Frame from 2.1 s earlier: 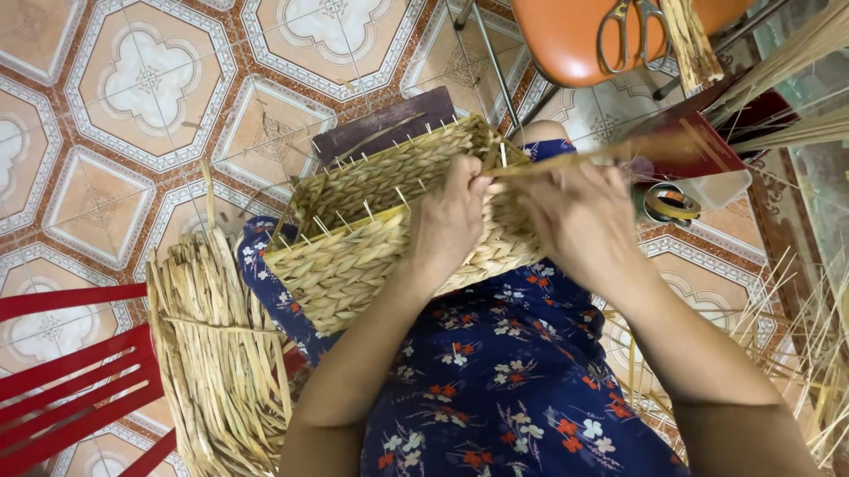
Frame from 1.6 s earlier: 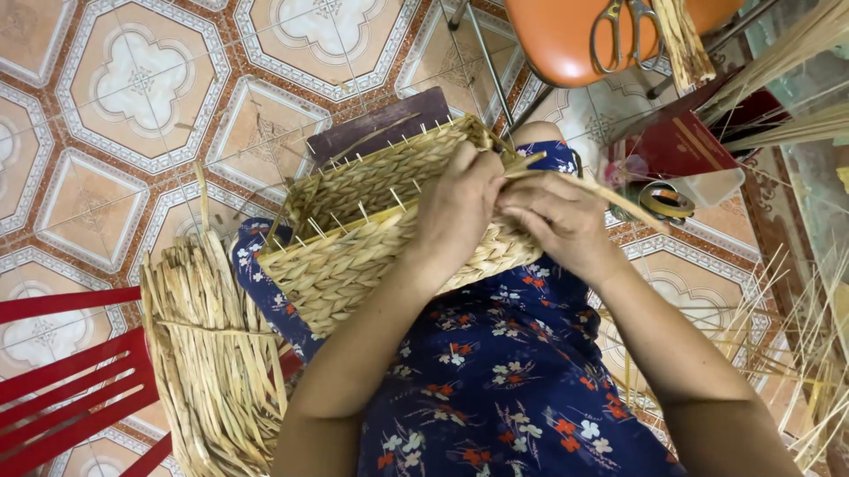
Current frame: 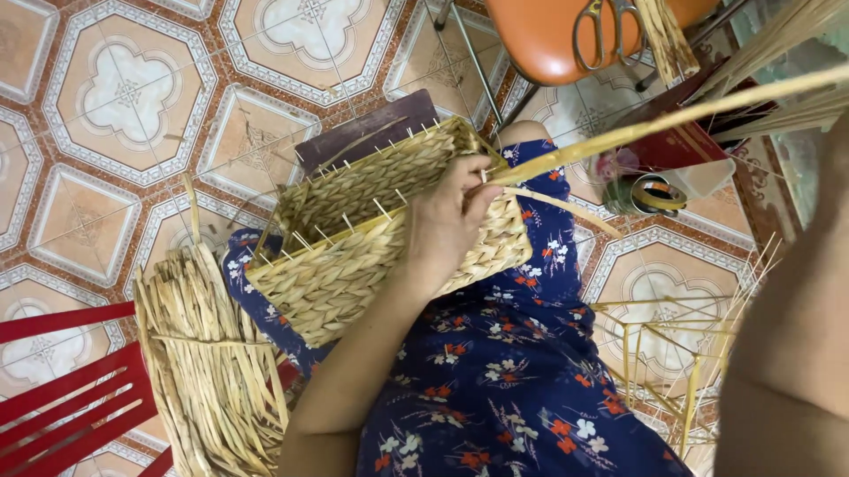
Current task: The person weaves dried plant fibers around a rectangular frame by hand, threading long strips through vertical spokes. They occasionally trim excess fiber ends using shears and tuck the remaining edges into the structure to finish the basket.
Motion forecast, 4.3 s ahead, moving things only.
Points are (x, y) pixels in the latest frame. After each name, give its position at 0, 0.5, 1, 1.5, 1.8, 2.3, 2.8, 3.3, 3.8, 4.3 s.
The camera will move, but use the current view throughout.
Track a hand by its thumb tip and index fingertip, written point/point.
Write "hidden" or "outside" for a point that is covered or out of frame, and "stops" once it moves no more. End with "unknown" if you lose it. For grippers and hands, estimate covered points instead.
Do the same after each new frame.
long dried fiber strip: (663, 123) (765, 225) (784, 216) (642, 200) (635, 210) (638, 213) (630, 218) (549, 176) (541, 163) (550, 141)
left hand: (498, 188)/(483, 165) (485, 200)/(481, 191) (485, 212)/(484, 208) (479, 207)/(483, 205) (482, 215)/(487, 206) (490, 225)/(496, 210) (494, 223)/(495, 215) (508, 235)/(486, 220) (493, 220)/(482, 206) (484, 186)/(471, 140)
right hand: (836, 105)/(791, 98) (638, 188)/(632, 182) (657, 164)/(656, 159) (523, 172)/(509, 152) (509, 163)/(502, 156) (515, 170)/(505, 170) (511, 174)/(503, 171) (601, 154)/(607, 165) (514, 168)/(511, 163) (588, 119)/(590, 129)

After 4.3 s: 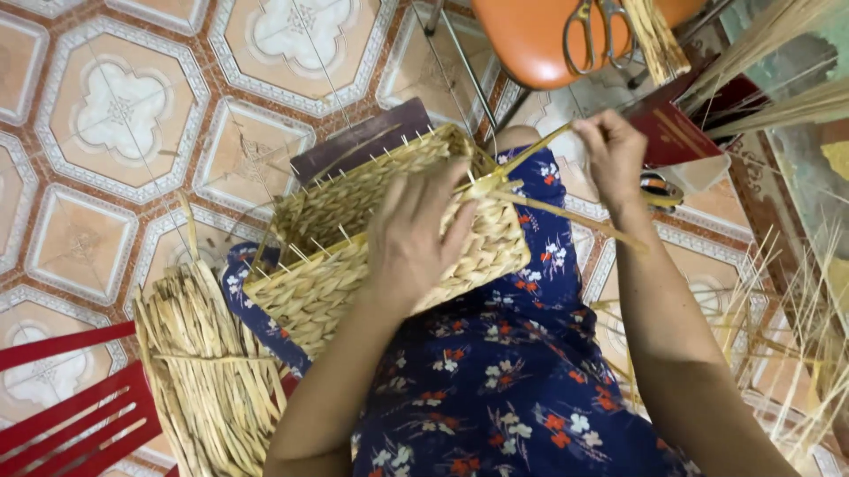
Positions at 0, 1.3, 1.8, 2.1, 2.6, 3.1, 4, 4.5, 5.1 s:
rectangular woven basket: (385, 238) (373, 238) (378, 240) (380, 240) (371, 244) (377, 243) (378, 244) (374, 245) (371, 249)
metal shears: (596, 13) (553, 21) (461, 208) (430, 222) (388, 257) (295, 296) (305, 288) (281, 297) (257, 307)
long dried fiber strip: (541, 144) (492, 157) stops
left hand: (475, 198)/(460, 154) (291, 317)/(290, 310) (415, 281)/(421, 268) (412, 282)/(420, 270) (340, 250)/(341, 239) (384, 206)/(377, 194) (374, 202)/(379, 196) (370, 201)/(369, 195) (335, 208)/(331, 196)
right hand: (578, 122)/(581, 132) (591, 33)/outside (553, 218)/(539, 149) (533, 220)/(519, 150) (545, 233)/(520, 162) (471, 243)/(453, 172) (460, 251)/(449, 187) (447, 258)/(449, 193) (452, 254)/(449, 179)

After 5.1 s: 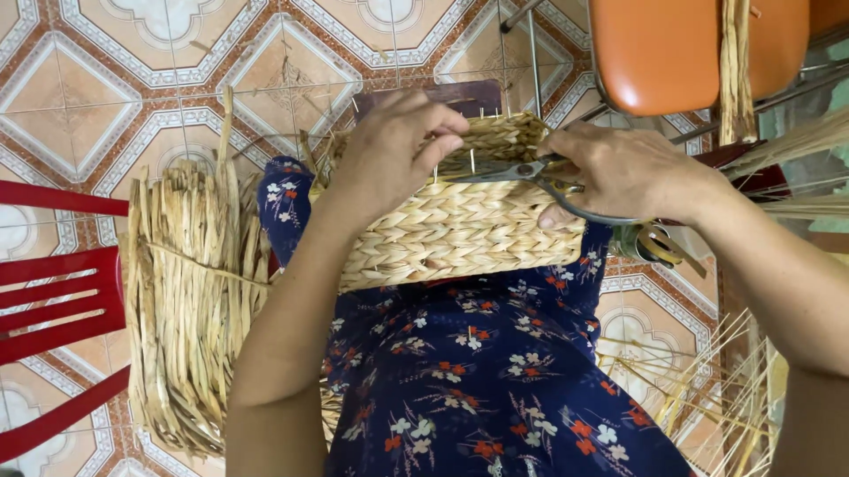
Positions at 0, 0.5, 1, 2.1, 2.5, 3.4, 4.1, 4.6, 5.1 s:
metal shears: (535, 172) (517, 174) (510, 166) (446, 175) (440, 176) (387, 178) (378, 184) (580, 61) (693, 43)
left hand: (462, 143)/(459, 131) (477, 161)/(467, 157) (412, 138)/(408, 123) (398, 151)/(392, 149) (354, 143)/(350, 130) (256, 185)/(259, 173) (242, 215)/(224, 198) (319, 202)/(311, 175) (338, 208)/(341, 194)
right hand: (544, 231)/(558, 162) (530, 234)/(539, 167) (521, 221)/(527, 156) (468, 224)/(464, 171) (467, 224)/(460, 171) (417, 222)/(415, 176) (405, 232)/(406, 181) (552, 62)/(560, 28) (681, 70)/(697, 46)

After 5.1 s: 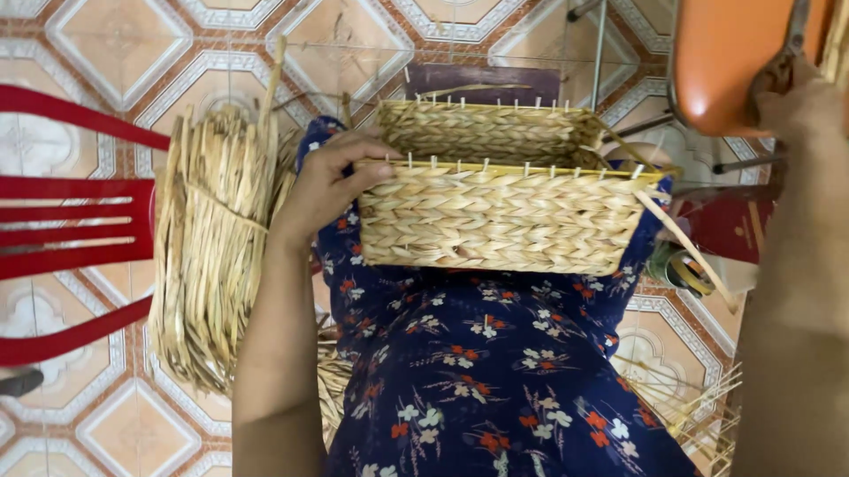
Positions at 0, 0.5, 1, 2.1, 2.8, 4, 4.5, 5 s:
rectangular woven basket: (497, 189) (501, 182) (505, 184) (505, 176) (486, 171) (502, 171) (500, 165) (573, 208)
metal shears: (789, 56) (810, 68) stops
long dried fiber strip: hidden hidden hidden (745, 184) (658, 157) (676, 179) (710, 167) (789, 313)
left hand: (386, 169)/(391, 154) (402, 176)/(394, 163) (414, 170)/(397, 156) (562, 176)/(509, 179) (608, 173)/(630, 153) (647, 155)/(683, 139) (680, 153)/(718, 124) (535, 187)/(590, 117)
right hand: (764, 84)/(788, 61) (463, 258)/(457, 192) (453, 252)/(458, 184) (573, 227)/(594, 181) (672, 165)/(668, 164) (674, 187)/(677, 180) (712, 180)/(713, 172) (720, 232)/(680, 193)

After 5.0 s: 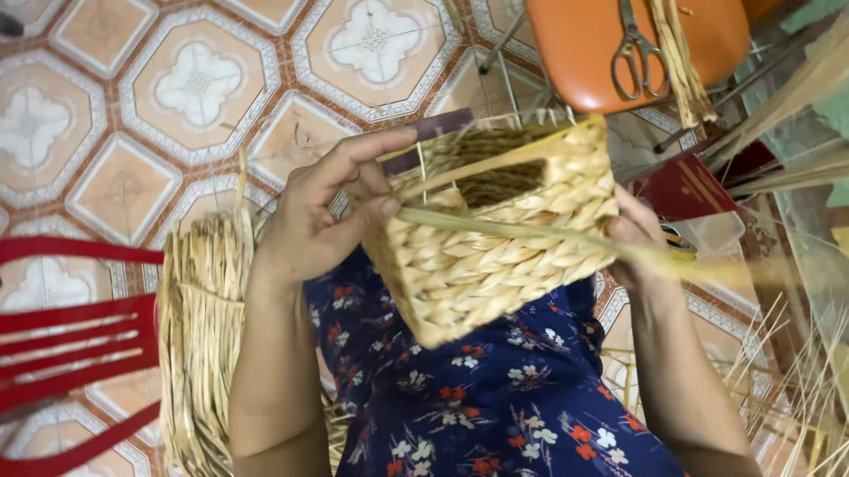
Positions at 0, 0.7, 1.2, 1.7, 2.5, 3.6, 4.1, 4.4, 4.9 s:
rectangular woven basket: (491, 219) (428, 236) (414, 242) (414, 246) (419, 245) (409, 244) (422, 241) (420, 233) (422, 229)
long dried fiber strip: (610, 246) (523, 386) (532, 404) (521, 405) (550, 321) (520, 249) (465, 253) (409, 202) (391, 210)
left hand: (399, 210)/(407, 145) (362, 279)/(352, 270) (358, 262)/(347, 255) (353, 260)/(349, 253) (379, 290)/(374, 282) (384, 304)/(374, 293) (382, 314)/(377, 302) (380, 310)/(370, 305) (379, 289)/(362, 272)
right hand: (618, 199)/(583, 177) (486, 231)/(474, 217) (381, 288)/(374, 277) (427, 290)/(429, 265) unknown

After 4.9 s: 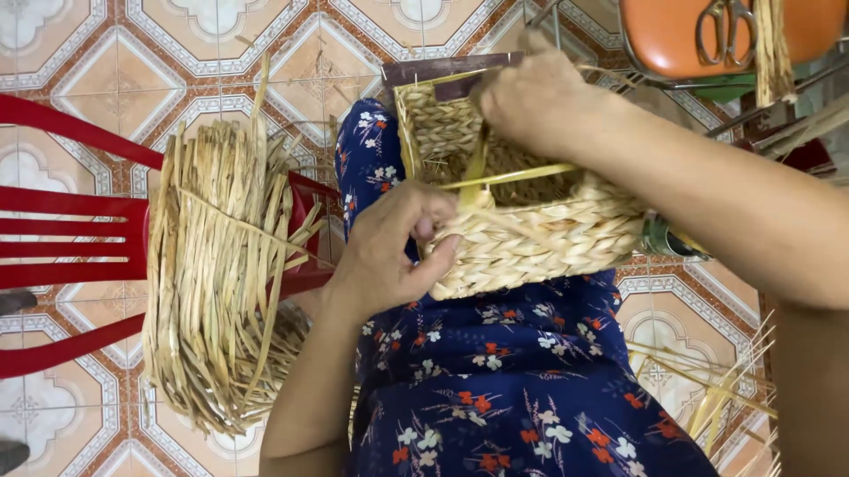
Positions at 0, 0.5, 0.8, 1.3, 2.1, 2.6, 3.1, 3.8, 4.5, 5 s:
long dried fiber strip: (478, 159) (534, 174) (539, 190) (567, 153) (573, 252) (624, 249) (661, 247) (515, 243) (604, 240) (609, 258)
left hand: (457, 241)/(447, 219) (441, 200)/(439, 170) (471, 202)/(458, 159) (475, 232)/(460, 215) (466, 233)/(453, 216) (457, 229)/(444, 215) (461, 224)/(446, 212) (437, 210)/(451, 201) (452, 223)/(448, 212) (429, 200)/(450, 198)
right hand: (492, 141)/(492, 137) (523, 179)/(516, 177) (544, 225)/(518, 194) (495, 232)/(509, 235) (593, 294)/(552, 251) unknown

